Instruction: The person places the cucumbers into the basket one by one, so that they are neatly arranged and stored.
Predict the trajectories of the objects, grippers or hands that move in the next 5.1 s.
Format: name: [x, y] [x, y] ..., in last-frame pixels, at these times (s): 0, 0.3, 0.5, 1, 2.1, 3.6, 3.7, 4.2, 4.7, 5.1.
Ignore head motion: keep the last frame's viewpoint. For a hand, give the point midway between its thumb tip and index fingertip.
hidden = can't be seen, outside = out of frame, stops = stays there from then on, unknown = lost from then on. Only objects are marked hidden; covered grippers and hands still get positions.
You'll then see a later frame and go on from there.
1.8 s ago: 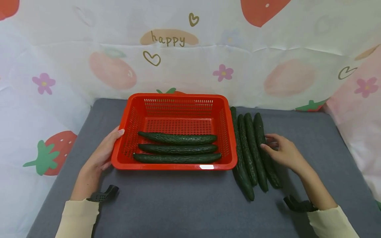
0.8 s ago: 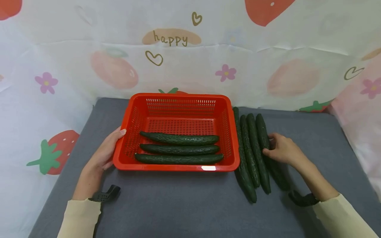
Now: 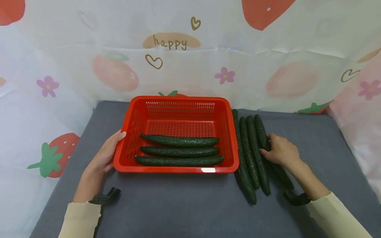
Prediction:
dark green cucumber: [268, 153] [270, 153] [272, 153] [274, 148] [256, 131] [205, 111] [202, 111] [188, 112] [181, 115] [180, 133]
right hand: [257, 142] [258, 142] [259, 143] [262, 140] [248, 129] [202, 114] [199, 114] [187, 114] [178, 116] [182, 116]

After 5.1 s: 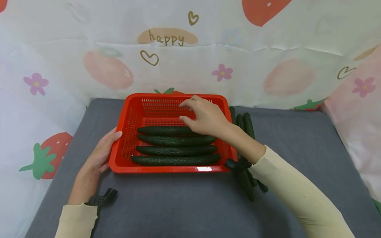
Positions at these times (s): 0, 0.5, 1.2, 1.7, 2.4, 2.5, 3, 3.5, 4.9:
right hand: [179, 114] [191, 116] [204, 119] [217, 122] [234, 124] [235, 125] [243, 126] [245, 131] [245, 138]

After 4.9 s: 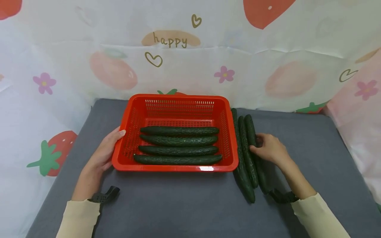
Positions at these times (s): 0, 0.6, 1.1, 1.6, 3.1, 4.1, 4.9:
dark green cucumber: [257, 155] [258, 155] [263, 153] [260, 144] [224, 111] [187, 108] [185, 120]
right hand: [247, 139] [247, 141] [251, 142] [248, 136] [219, 114] [186, 111] [192, 110]

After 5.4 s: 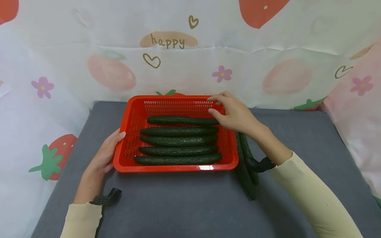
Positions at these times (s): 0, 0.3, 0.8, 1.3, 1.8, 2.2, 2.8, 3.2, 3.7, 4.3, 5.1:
dark green cucumber: [247, 151] [247, 151] [247, 151] [247, 151] [247, 151] [247, 151] [247, 151] [248, 154] [251, 156] stops
right hand: [206, 108] [213, 109] [224, 115] [234, 126] [237, 133] [238, 136] [239, 140] [240, 141] [242, 149] [242, 144] [241, 148]

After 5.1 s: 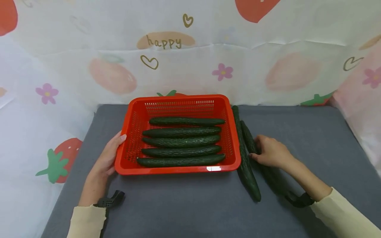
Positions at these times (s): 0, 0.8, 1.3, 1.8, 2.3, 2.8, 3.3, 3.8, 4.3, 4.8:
dark green cucumber: [257, 157] [267, 138] [246, 118] [213, 102] [187, 98] [185, 123] stops
right hand: [245, 147] [256, 130] [238, 117] [211, 105] [188, 102] [184, 98] [196, 103] [209, 106] [217, 111] [225, 114]

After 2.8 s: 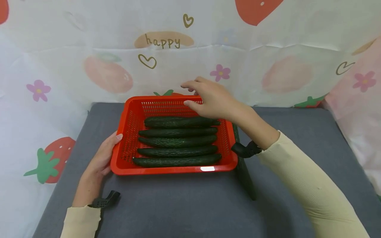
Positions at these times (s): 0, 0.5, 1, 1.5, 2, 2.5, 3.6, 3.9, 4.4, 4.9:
right hand: [182, 98] [194, 104] [207, 106] [214, 112] [222, 115] [230, 118] [229, 135] [228, 136] [232, 137] [238, 136]

